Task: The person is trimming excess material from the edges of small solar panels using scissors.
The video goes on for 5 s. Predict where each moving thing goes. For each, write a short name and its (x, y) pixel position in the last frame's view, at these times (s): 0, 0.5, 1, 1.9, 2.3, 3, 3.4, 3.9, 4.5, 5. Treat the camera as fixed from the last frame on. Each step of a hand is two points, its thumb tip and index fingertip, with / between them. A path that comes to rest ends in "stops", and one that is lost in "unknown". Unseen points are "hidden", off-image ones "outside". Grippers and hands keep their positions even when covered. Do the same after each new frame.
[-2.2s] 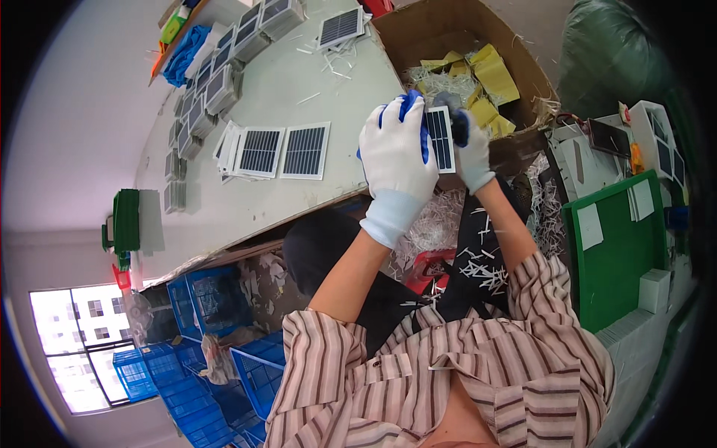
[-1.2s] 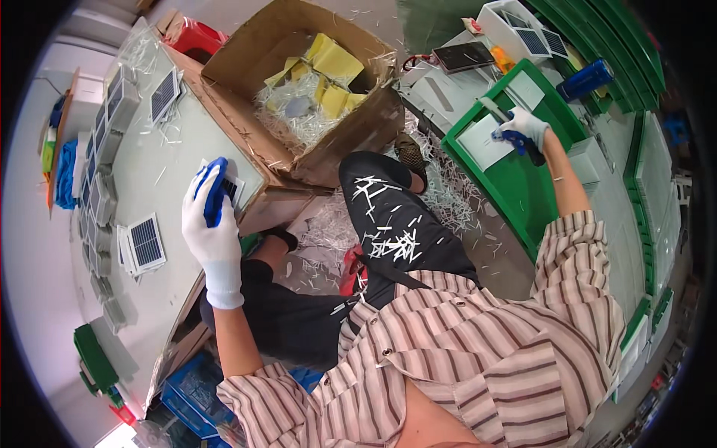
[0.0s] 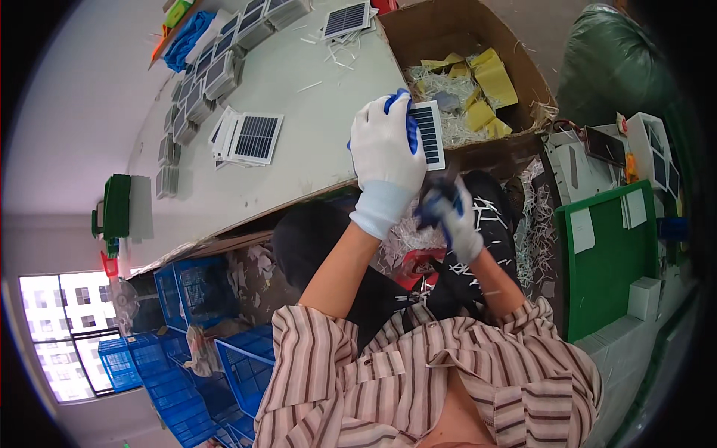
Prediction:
dark-handled trimming knife: (439, 193) (424, 93) (437, 183) (452, 147) (445, 180) (431, 95) (451, 155) (452, 180) (476, 115) (544, 168)
small white-edged solar panel: (419, 137) (420, 140) (418, 137) (418, 129) (422, 137) (435, 141) (424, 143) (424, 139) (429, 140) (476, 170)
left hand: (409, 131)/(406, 101) (411, 132)/(406, 99) (408, 134)/(406, 105) (402, 137)/(397, 104) (407, 138)/(409, 106) (424, 142)/(417, 104) (402, 135)/(417, 114) (417, 138)/(414, 106) (425, 142)/(412, 96) (442, 194)/(454, 162)
right hand: (423, 203)/(425, 184) (414, 124)/(415, 115) (412, 198)/(412, 187) (428, 155)/(426, 147) (419, 207)/(416, 196) (434, 120)/(417, 117) (423, 174)/(419, 166) (430, 174)/(437, 154) (452, 129)/(444, 122) (514, 167)/(515, 143)

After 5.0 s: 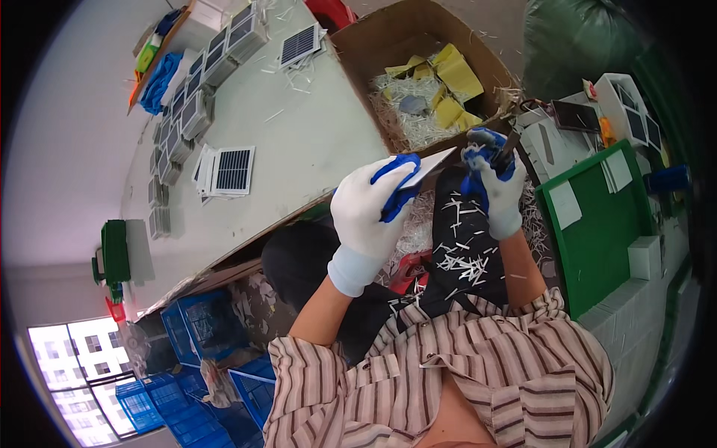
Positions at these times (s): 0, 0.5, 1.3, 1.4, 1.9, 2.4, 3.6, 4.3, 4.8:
dark-handled trimming knife: (505, 152) (498, 159) (499, 230) (515, 236) (589, 203) (486, 273) (418, 152) (421, 165) (415, 152)
small white-edged solar panel: (426, 169) (427, 191) (463, 216) (483, 227) (567, 204) stops
small white-edged solar panel: (233, 170) (233, 170) (233, 170) (233, 170) (233, 170) (231, 173) (366, 149) (384, 145) (385, 141)
left hand: (405, 198)/(408, 166) (405, 218)/(411, 188) (445, 213)/(451, 199) (459, 222)/(470, 216) (447, 231)/(461, 227) (260, 171)/(237, 156) (381, 184)/(377, 145) (373, 142)/(367, 116) (375, 145)/(368, 119)
right hand: (474, 158)/(472, 134) (472, 168)/(469, 158) (489, 239)/(491, 206) (503, 245)/(506, 216) (576, 206)/(585, 203) (487, 237)/(481, 242) (399, 169)/(403, 168) (391, 180)/(391, 178) (394, 134)/(375, 125)

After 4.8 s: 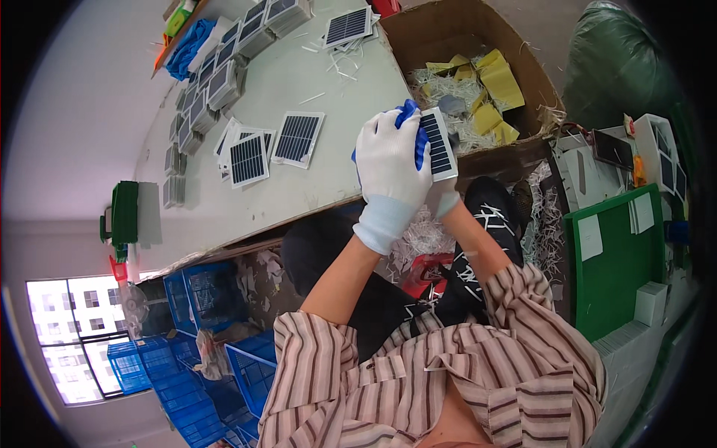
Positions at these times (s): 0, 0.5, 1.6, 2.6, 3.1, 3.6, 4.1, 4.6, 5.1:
dark-handled trimming knife: (455, 159) (450, 146) (422, 94) (442, 126) (453, 145) (458, 169) (468, 139) (579, 191) (626, 254)
small white-edged solar panel: (431, 146) (417, 152) (430, 154) (430, 148) (427, 149) (431, 149) (427, 151) (558, 162) (613, 231)
small white-edged solar panel: (298, 139) (298, 139) (298, 139) (298, 139) (298, 139) (298, 139) (298, 139) (333, 141) (371, 153)
left hand: (419, 147)/(416, 118) (411, 150)/(406, 119) (421, 156)/(418, 121) (422, 147)/(419, 116) (413, 150)/(411, 117) (417, 149)/(413, 116) (417, 149)/(413, 110) (329, 145)/(322, 120) (356, 146)/(357, 118)
right hand: (436, 137)/(417, 124) (425, 163)/(424, 159) (423, 127)/(414, 125) (418, 151)/(417, 134) (430, 163)/(426, 159) (432, 173)/(437, 154) (439, 142)/(444, 114) (568, 177)/(568, 183) (618, 239)/(621, 252)

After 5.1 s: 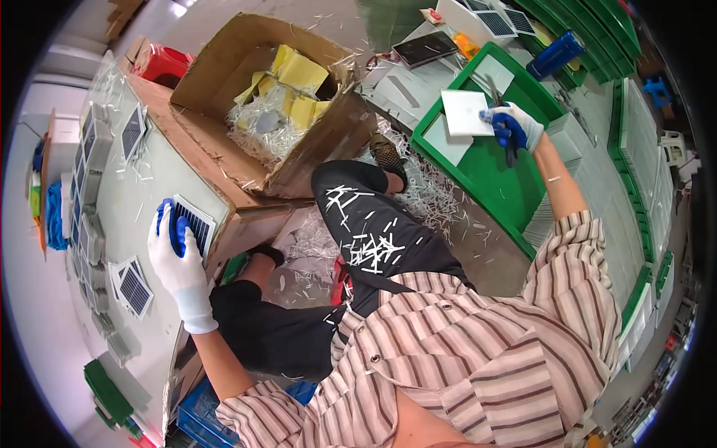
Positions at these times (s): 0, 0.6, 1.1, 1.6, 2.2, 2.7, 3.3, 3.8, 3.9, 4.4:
dark-handled trimming knife: (503, 121) (322, 158) (266, 165) (291, 179) (294, 166) (292, 159) (272, 182) (283, 267) (286, 202) hidden
small white-edged solar panel: (467, 113) (441, 138) stops
small white-edged solar panel: (190, 230) (215, 202) (223, 194) (222, 197) (182, 230) (192, 218) (222, 196) (216, 194) (217, 192) (217, 203)
small white-edged solar panel: hidden hidden hidden (242, 166) (192, 206) (165, 241) stops
left hand: (182, 230)/(168, 208) (224, 206)/(202, 178) (219, 194)/(202, 169) (218, 194)/(202, 169) (208, 250)/(178, 216) (223, 239)/(190, 212) (228, 193)/(205, 170) (219, 189)/(200, 167) (220, 186)/(195, 165) (220, 199)/(194, 174)
right hand: (484, 116)/(496, 123) (321, 170)/(318, 161) (255, 197)/(254, 191) (281, 197)/(286, 196) (275, 187)/(286, 190) (279, 181)/(282, 182) (257, 210)/(260, 201) (274, 264)/(271, 258) (270, 227)/(263, 216) (230, 176)/(225, 168)

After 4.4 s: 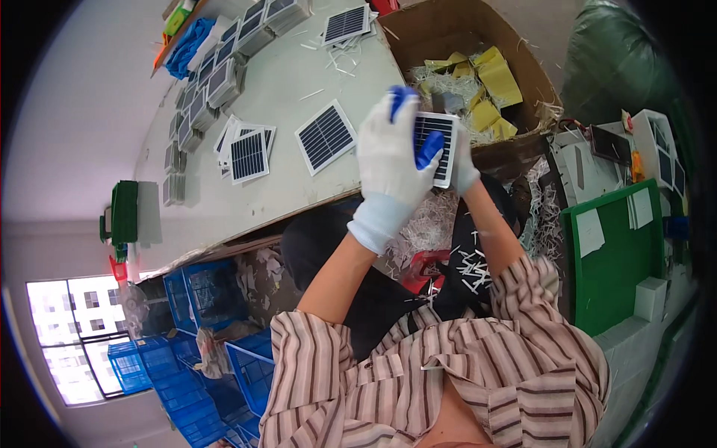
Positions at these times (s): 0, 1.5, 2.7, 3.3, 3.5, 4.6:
dark-handled trimming knife: hidden (456, 143) (479, 142) (470, 151) (468, 143) hidden
left hand: (419, 145)/(415, 108) (414, 144)/(412, 115) (421, 137)/(418, 106) (403, 145)/(401, 114) (418, 143)/(418, 113) (421, 139)/(428, 109)
right hand: (426, 130)/(421, 120) (433, 158)/(432, 156) (465, 157)/(466, 146) (449, 168)/(447, 162) (444, 156)/(445, 151) (427, 134)/(434, 122)

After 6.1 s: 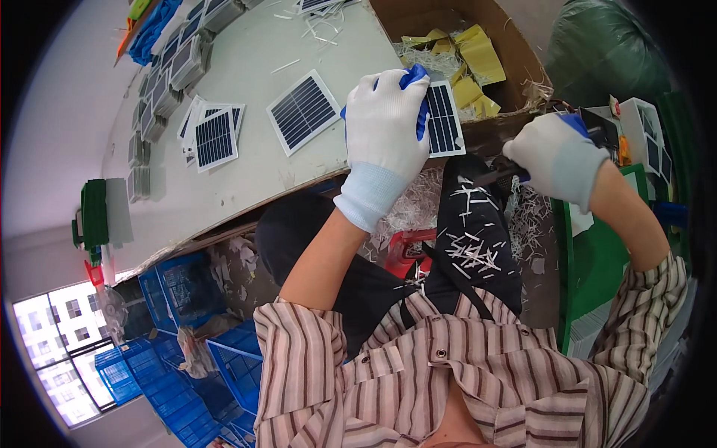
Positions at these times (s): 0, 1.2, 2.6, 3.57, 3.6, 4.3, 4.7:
dark-handled trimming knife: (495, 175) (490, 118) (535, 137) (466, 158) (464, 158) (486, 143) (523, 169)
small white-edged solar panel: (436, 120) (436, 121) (446, 114) (430, 135) (432, 138) (421, 127) (439, 183)
left hand: (417, 117)/(422, 83) (418, 119)/(426, 82) (424, 107)/(427, 77) (415, 137)/(418, 97) (416, 140)/(423, 102) (414, 116)/(364, 63) (417, 208)/(419, 170)
right hand: (529, 170)/(529, 158) (493, 139)/(501, 122) (545, 163)/(540, 134) (444, 166)/(442, 155) (443, 171)/(442, 162) (457, 148)/(455, 136) (490, 165)/(487, 141)

